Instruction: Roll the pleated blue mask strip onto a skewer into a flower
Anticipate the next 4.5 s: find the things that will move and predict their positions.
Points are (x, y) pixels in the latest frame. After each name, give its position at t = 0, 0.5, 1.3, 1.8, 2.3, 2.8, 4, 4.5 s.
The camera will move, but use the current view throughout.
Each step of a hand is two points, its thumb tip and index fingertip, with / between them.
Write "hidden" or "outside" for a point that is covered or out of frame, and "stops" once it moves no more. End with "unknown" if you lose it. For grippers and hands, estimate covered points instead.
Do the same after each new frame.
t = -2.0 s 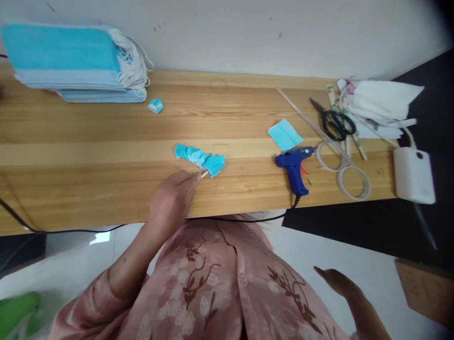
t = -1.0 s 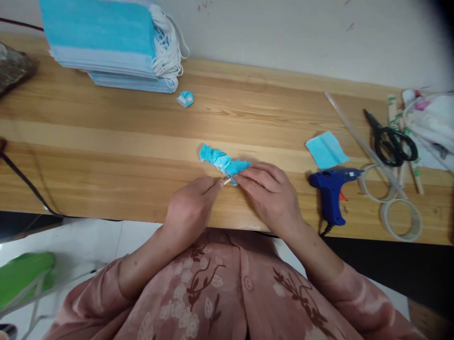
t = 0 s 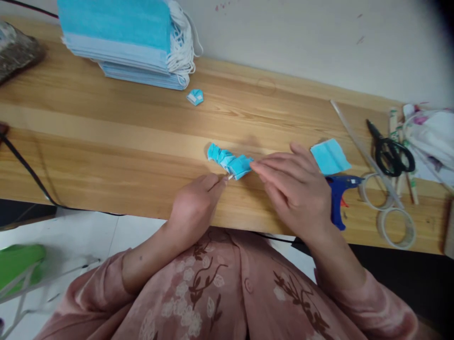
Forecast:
blue hot glue gun: (338, 189) (338, 189) (338, 189) (338, 189) (334, 192) (408, 206) (308, 175) (224, 129)
long translucent glue stick: (366, 153) (366, 153) (366, 153) (415, 143) (341, 195) outside (354, 144) (349, 200)
wooden skewer: (228, 178) (226, 178) (223, 176) (222, 175) (221, 175) (217, 180) (216, 194) (216, 194)
pleated blue mask strip: (229, 161) (227, 160) (229, 161) (228, 160) (228, 160) (228, 160) (245, 172) (245, 172)
left hand: (221, 190)/(227, 182) (220, 188)/(224, 181) (221, 187)/(226, 180) (221, 184)/(222, 181) (220, 183)/(222, 178) (218, 184)/(223, 174) (347, 245)/(310, 207) (235, 157)/(233, 156)
right hand: (259, 175)/(241, 170) (250, 176)/(232, 171) (406, 162)/(383, 149) (415, 129)/(399, 133) (322, 206)/(354, 187) (370, 227)/(422, 199) (320, 222)/(300, 151) (362, 221)/(349, 199)

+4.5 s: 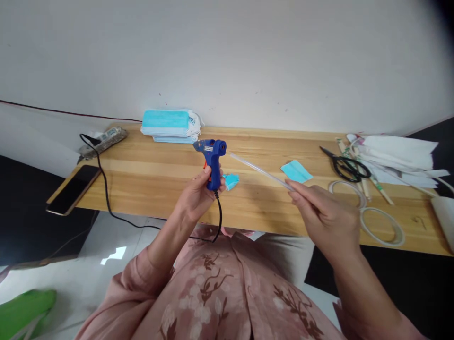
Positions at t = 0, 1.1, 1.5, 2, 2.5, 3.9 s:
blue hot glue gun: (211, 154) (232, 172) (225, 162) (221, 158) (213, 156) (218, 158)
long translucent glue stick: (287, 186) (303, 208) (290, 191) (283, 179) (273, 169) (280, 185)
left hand: (216, 164)/(218, 167) (234, 193)/(232, 185) (231, 184)/(228, 179) (229, 178)/(226, 175) (222, 170)/(218, 173) (225, 175)/(220, 174)
right hand: (292, 194)/(282, 183) (275, 196)/(264, 192) (271, 186)/(274, 166) (275, 178)/(272, 177) (268, 165)/(269, 172) (262, 143)/(265, 159)

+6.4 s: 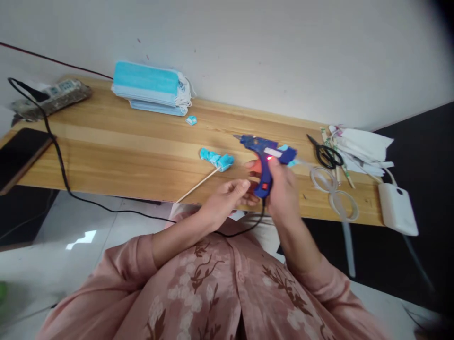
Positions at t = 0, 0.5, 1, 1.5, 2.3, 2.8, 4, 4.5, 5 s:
blue hot glue gun: (266, 155) (256, 145) (235, 143) (229, 143) (229, 144) (229, 142) (233, 136) (234, 141) (233, 142)
long translucent glue stick: (333, 194) (312, 133) (280, 125) (270, 125) (269, 126) (266, 124) (271, 112) (274, 119) (271, 120)
wooden skewer: (198, 185) (211, 169) (209, 163) (207, 161) stops
left hand: (257, 182)/(255, 192) (208, 176)/(213, 174) (209, 174)/(210, 181) (209, 172)/(211, 178) stops
right hand: (270, 154)/(252, 164) (253, 143)/(250, 158) (233, 140)/(231, 157) (227, 142)/(228, 160) (225, 145)/(229, 161) (224, 144)/(235, 162) (228, 138)/(233, 152) (228, 143)/(240, 163) (228, 145)/(243, 163)

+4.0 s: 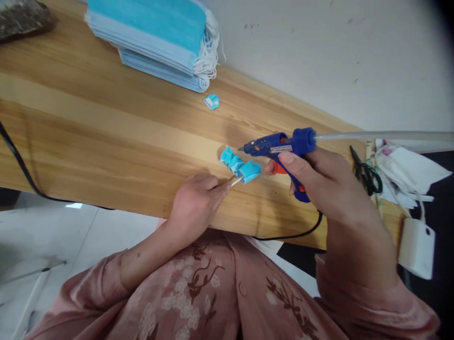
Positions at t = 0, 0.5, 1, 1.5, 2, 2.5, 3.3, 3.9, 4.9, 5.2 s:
blue hot glue gun: (281, 149) (280, 158) (278, 160) (276, 158) (277, 154) (294, 160) (286, 155) (278, 154) (292, 155) (285, 154)
long translucent glue stick: (386, 135) (385, 150) (379, 150) (378, 143) (380, 121) (400, 146) (380, 133) (371, 123) (400, 132) (387, 129)
right hand: (276, 154)/(271, 170) (275, 163)/(278, 188) (273, 164)/(286, 191) (271, 164)/(288, 190) (274, 161)/(281, 182) (292, 165)/(287, 183) (282, 162)/(301, 185) (273, 162)/(297, 178) (287, 163)/(294, 179) (279, 161)/(298, 183)

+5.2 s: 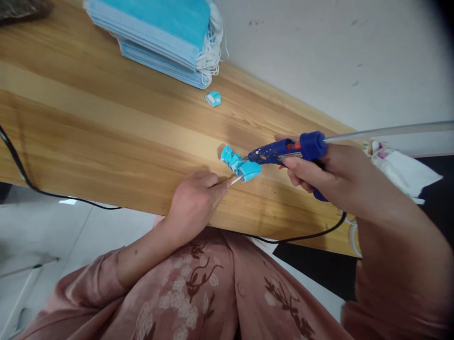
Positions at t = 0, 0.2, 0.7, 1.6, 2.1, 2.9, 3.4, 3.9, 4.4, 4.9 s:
blue hot glue gun: (287, 153) (287, 154) (279, 155) (282, 146) (274, 150) (264, 148) (320, 162) (322, 183) (311, 177) (313, 190)
long translucent glue stick: (390, 130) (386, 134) (378, 133) (401, 132) (385, 136) (388, 128) outside outside (430, 273) (410, 255)
wooden skewer: (233, 182) (232, 182) (232, 182) (233, 182) (233, 182) (232, 183) (232, 188) (228, 243) stops
pleated blue mask strip: (240, 164) (240, 165) (239, 165) (240, 164) (240, 164) (239, 166) (240, 165) (249, 172) stops
left hand: (231, 187)/(227, 189) (230, 188)/(229, 188) (231, 188)/(229, 188) (230, 188)/(228, 188) (231, 188)/(225, 193) (229, 188)/(229, 185) (225, 186)/(225, 184) (302, 234)/(293, 212) (320, 224)/(296, 200) (316, 233)/(302, 210)
right hand: (281, 160)/(299, 182) (278, 162)/(301, 182) (271, 164)/(295, 179) (274, 155)/(282, 176) (266, 158)/(285, 179) (259, 158)/(267, 170) (325, 156)/(292, 168) (352, 187)/(288, 172) (364, 252)/(388, 241) (374, 236)/(369, 232)

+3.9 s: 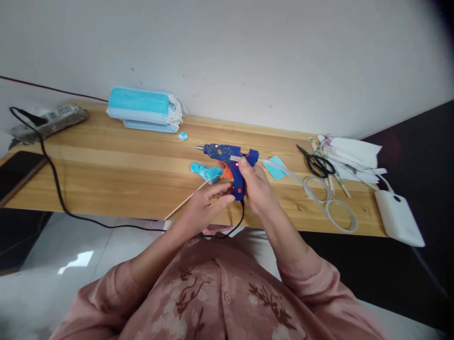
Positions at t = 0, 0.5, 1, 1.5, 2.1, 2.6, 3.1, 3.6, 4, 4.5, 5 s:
blue hot glue gun: (233, 160) (230, 159) (232, 166) (232, 163) (224, 159) (223, 157) (245, 162) (240, 157) (221, 158) (216, 159) (220, 159)
long translucent glue stick: (316, 198) (313, 195) (311, 192) (311, 189) (307, 179) (301, 182) (314, 191) (294, 153) (263, 143) stops
wooden skewer: (186, 200) (186, 200) (186, 200) (186, 200) (186, 200) (186, 200) (186, 200) (188, 181) (180, 176) (175, 175) (174, 176)
left hand: (237, 196)/(237, 189) (239, 183)/(235, 179) (240, 190)/(237, 183) (240, 189)/(237, 184) (235, 182)/(231, 177) (235, 180)/(231, 175) (245, 192)/(251, 197) (193, 193)/(197, 193) (193, 191)/(195, 198) stops
right hand: (238, 155)/(220, 161) (282, 199)/(278, 181) (290, 188)/(285, 186) (293, 178)/(283, 177) (278, 172)/(278, 173) (279, 186)/(266, 181) (245, 166)/(242, 160) (234, 157)/(236, 148) (214, 157)/(214, 150) (210, 162)/(210, 161) (212, 164)/(214, 158)

